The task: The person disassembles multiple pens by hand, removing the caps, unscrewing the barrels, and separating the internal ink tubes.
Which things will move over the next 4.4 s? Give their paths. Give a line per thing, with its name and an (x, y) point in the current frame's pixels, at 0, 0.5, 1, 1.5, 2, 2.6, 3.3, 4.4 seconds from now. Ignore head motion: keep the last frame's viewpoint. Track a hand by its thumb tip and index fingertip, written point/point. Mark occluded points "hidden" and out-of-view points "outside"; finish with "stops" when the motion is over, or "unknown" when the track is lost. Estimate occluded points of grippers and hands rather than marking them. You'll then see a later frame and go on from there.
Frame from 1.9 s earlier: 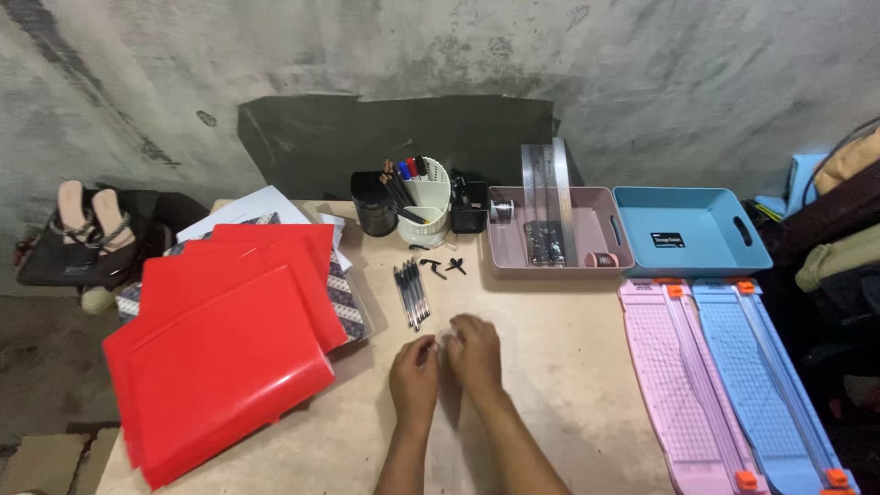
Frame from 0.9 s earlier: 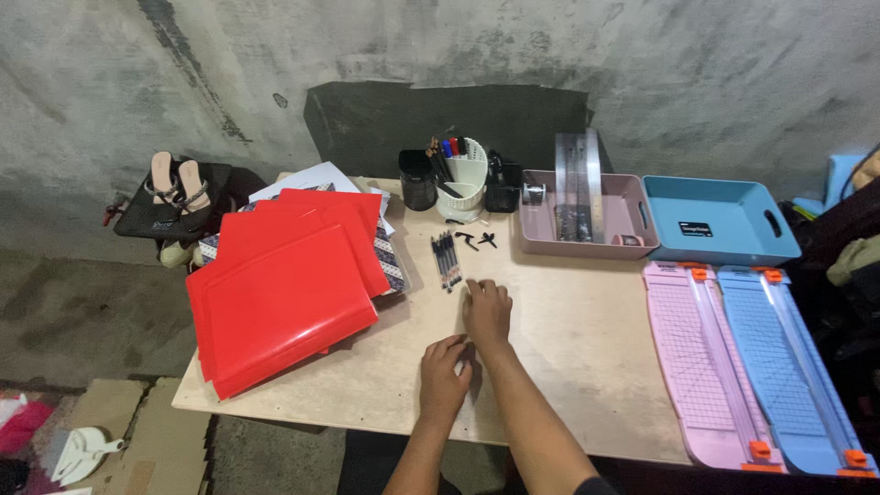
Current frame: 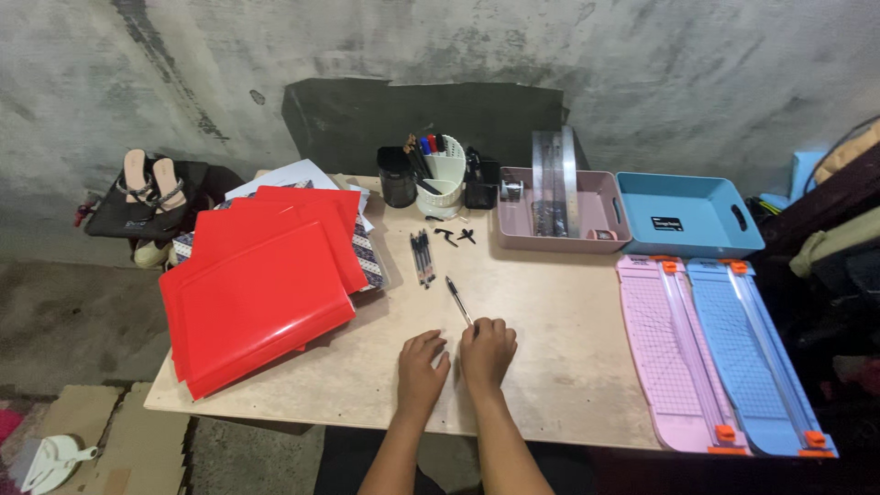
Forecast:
clear pen with black grip: (459, 302) (454, 303) (455, 304) (462, 305) (458, 329) (458, 342) (455, 342) (516, 323)
left hand: (446, 355)/(443, 342) (452, 309)/(461, 297) (458, 311)/(470, 304) (466, 317)/(471, 314) (450, 312)/(460, 302) (445, 310)/(457, 303) (442, 312)/(450, 303) (481, 348)/(481, 342)
right hand: (472, 328)/(476, 327) (475, 336)/(471, 333) (466, 352)/(453, 360) (465, 356)/(453, 350) (458, 371)/(469, 374) (458, 374)/(469, 385) (459, 370)/(458, 382) (512, 322)/(507, 316)

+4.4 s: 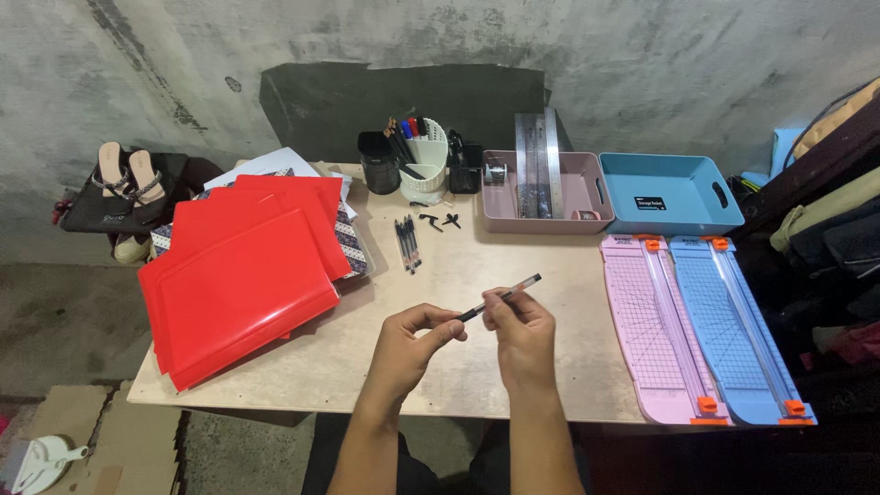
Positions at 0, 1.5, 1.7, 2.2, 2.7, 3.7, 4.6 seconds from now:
clear pen with black grip: (495, 300) (440, 288) (443, 287) (446, 294) (438, 302) stops
clear pen cap: hidden hidden hidden hidden hidden (457, 213) (457, 234)
left hand: (460, 326)/(462, 320) (444, 299)/(450, 293) (442, 300)/(453, 298) (449, 299)/(456, 300) (443, 306)/(446, 307) (445, 315)/(441, 311) (443, 314)/(437, 308)
right hand: (492, 299)/(487, 294) (453, 327)/(451, 353) (447, 339)/(444, 354) (441, 352)/(441, 354) (457, 334)/(451, 332) (456, 212)/(458, 206) (455, 236)/(454, 230)

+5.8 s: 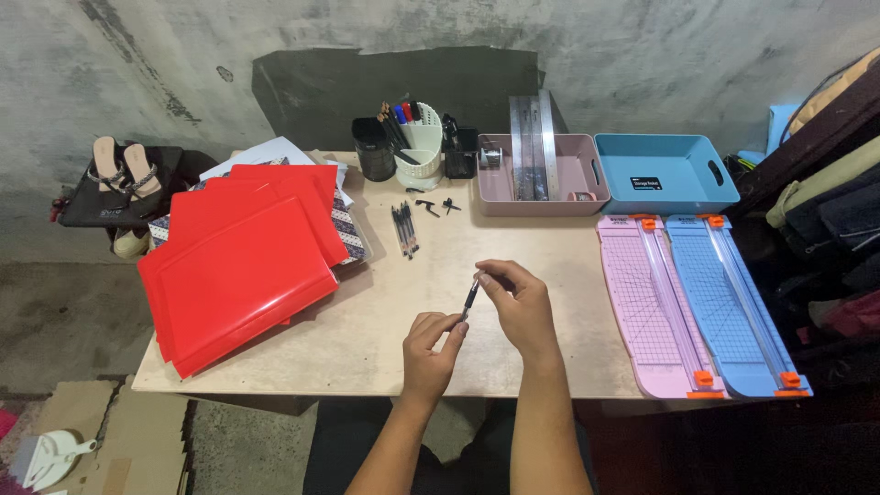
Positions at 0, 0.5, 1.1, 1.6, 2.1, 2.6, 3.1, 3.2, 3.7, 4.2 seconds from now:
clear pen with black grip: (465, 311) (460, 313) (454, 301) (458, 313) (461, 313) (456, 296) (447, 277) (450, 276) (421, 284) (412, 301)
clear pen cap: (478, 275) (467, 275) (455, 259) (442, 270) (442, 268) (431, 265) (403, 273) (407, 277) (381, 248) (402, 257)
left hand: (466, 326)/(462, 318) (462, 322)/(464, 323) (456, 307)/(459, 302) (444, 279)/(445, 267) (443, 274)/(450, 265) (439, 276)/(449, 269) (402, 276)/(409, 268) (408, 280)/(415, 272) (414, 283)/(418, 272) (409, 286)/(415, 280)
right hand: (479, 278)/(476, 266) (468, 285)/(465, 265) (459, 294)/(457, 279) (453, 308)/(453, 294) (453, 314)/(453, 314) (454, 309)/(455, 312) (486, 287)/(484, 276) (496, 277)/(492, 268) (443, 307)/(436, 302) (419, 339)/(418, 342)

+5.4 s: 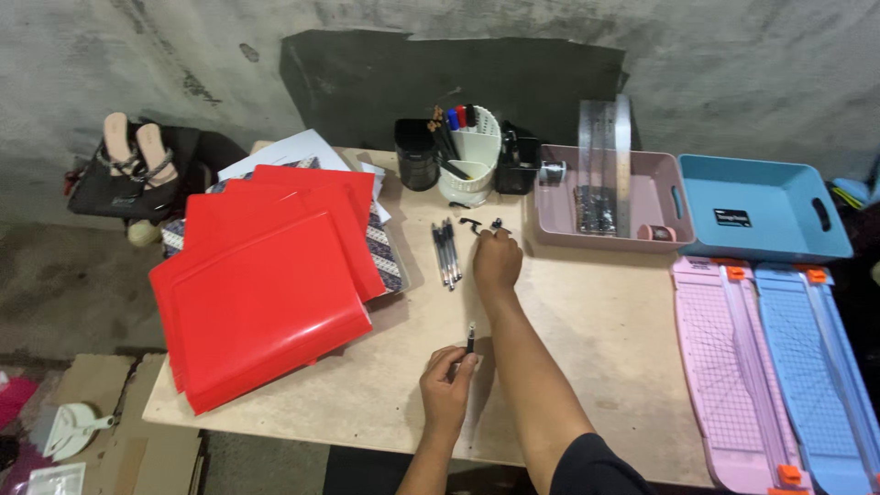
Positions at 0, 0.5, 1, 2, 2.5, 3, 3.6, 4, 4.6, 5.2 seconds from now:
clear pen with black grip: (466, 360) (463, 353) (473, 364) (470, 385) (485, 368) (500, 379) (503, 380) (504, 380) (511, 390) (511, 398)
clear pen cap: (472, 330) (466, 327) (472, 323) (474, 353) (491, 338) (508, 352) (513, 353) (513, 355) (523, 366) (522, 374)
black pen cap clip: (477, 230) (482, 281) (522, 350) (524, 421) (558, 402) (560, 406) (557, 414) (550, 413) (552, 417) (549, 426)
left hand: (473, 357)/(469, 352) (468, 352)/(464, 343) (473, 353)/(476, 340) (503, 376)/(500, 369) (490, 365)/(502, 345) (504, 376)/(518, 359) (509, 380)/(523, 362) (511, 379)/(520, 361) (521, 388)/(521, 369) (522, 389)/(524, 374)
right hand: (484, 239)/(484, 240) (486, 284)/(486, 282) (527, 337)/(518, 323) (506, 381)/(509, 375) (531, 365)/(528, 344) (536, 361)/(530, 339) (545, 362)/(537, 341) (542, 359)/(538, 343) (539, 365)/(538, 348) (535, 372)/(531, 357)

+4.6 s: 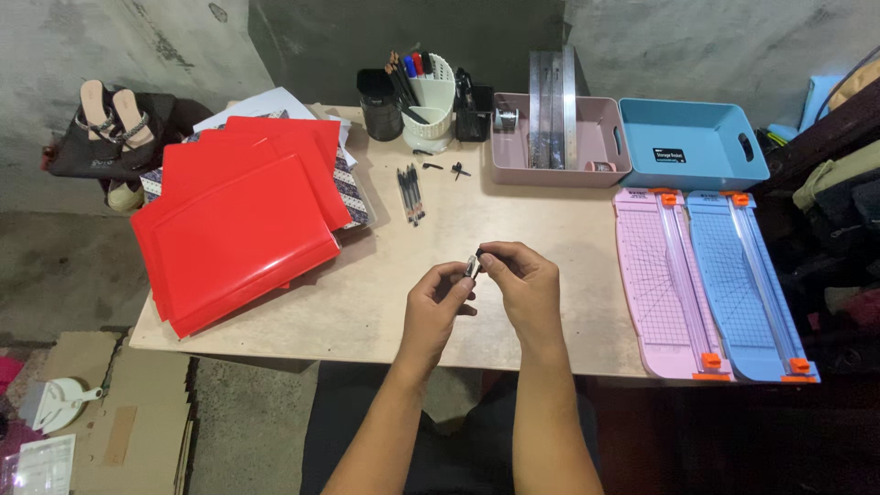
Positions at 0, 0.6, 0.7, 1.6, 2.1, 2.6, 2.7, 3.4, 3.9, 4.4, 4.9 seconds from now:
clear pen with black grip: (462, 285) (462, 292) (462, 291) (457, 295) (464, 295) (465, 292) (464, 292) (462, 296) (464, 308) (478, 313) (475, 259)
clear pen cap: (472, 264) (471, 271) (470, 270) (468, 276) (476, 277) (478, 272) (478, 274) (474, 278) (474, 278) (463, 277) (427, 264)
black pen cap clip: (478, 263) (475, 264) (474, 264) (472, 272) (480, 271) (486, 268) (483, 266) (479, 272) (476, 274) (461, 273) (426, 261)
left hand: (469, 280)/(471, 269) (470, 281)/(474, 274) (469, 281)/(473, 273) (467, 284)/(469, 282) (472, 286)/(476, 285) (472, 282)/(477, 275) (473, 282)/(476, 276) (473, 285)/(474, 280) (476, 286)/(475, 281) (466, 282)/(463, 267) (433, 270)/(430, 264)
right hand: (484, 259)/(483, 247) (480, 264)/(477, 253) (479, 265)/(476, 253) (475, 275)/(471, 266) (481, 280)/(480, 266) (493, 268)/(491, 254) (487, 271)/(485, 257) (481, 279)/(479, 267) (481, 280)/(477, 270) (477, 292)/(463, 265) (514, 263)/(511, 250)

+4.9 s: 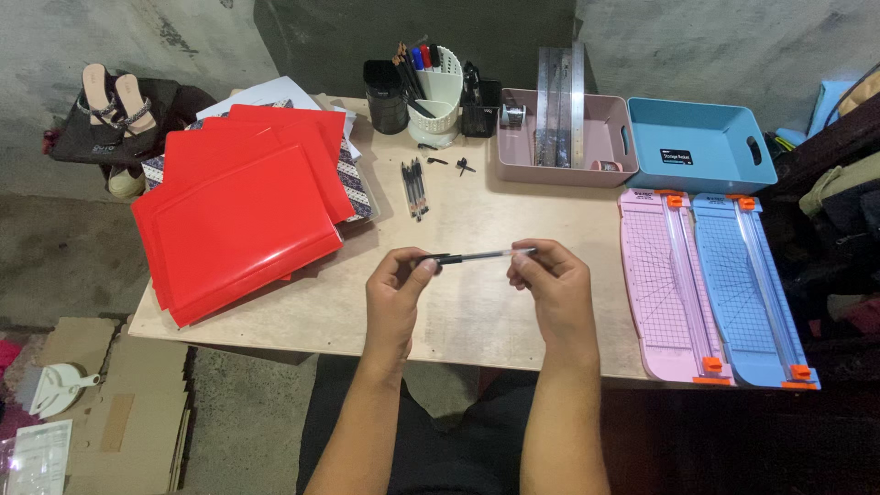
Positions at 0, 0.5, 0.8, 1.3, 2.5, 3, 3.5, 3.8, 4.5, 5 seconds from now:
clear pen with black grip: (477, 256) (508, 257) (492, 257) (459, 266) (477, 292) (481, 286) (525, 291) (484, 300) (469, 290) (463, 288)
clear pen cap: (429, 260) (457, 271) (441, 266) (411, 252) (494, 268) (499, 259) (508, 253) (464, 283) (440, 266) (462, 262)
black pen cap clip: (428, 257) (455, 268) (440, 263) (408, 250) (496, 266) (502, 254) (507, 249) (463, 282) (437, 263) (462, 257)
left hand: (434, 266)/(431, 260) (461, 277)/(463, 266) (446, 270)/(448, 263) (405, 249)/(411, 244) (492, 301)/(477, 295) (493, 295)/(485, 289) (468, 277)/(469, 266) (455, 272)/(461, 271) (447, 266)/(443, 261) (465, 277)/(462, 263)
right hand: (516, 261)/(514, 248) (479, 267)/(474, 261) (520, 252)/(520, 247) (513, 282)/(507, 274) (498, 256)/(491, 254) (495, 268)/(493, 255) (508, 265)/(502, 254) (464, 292)/(463, 286) (470, 294)/(472, 275) (465, 285)/(463, 271)

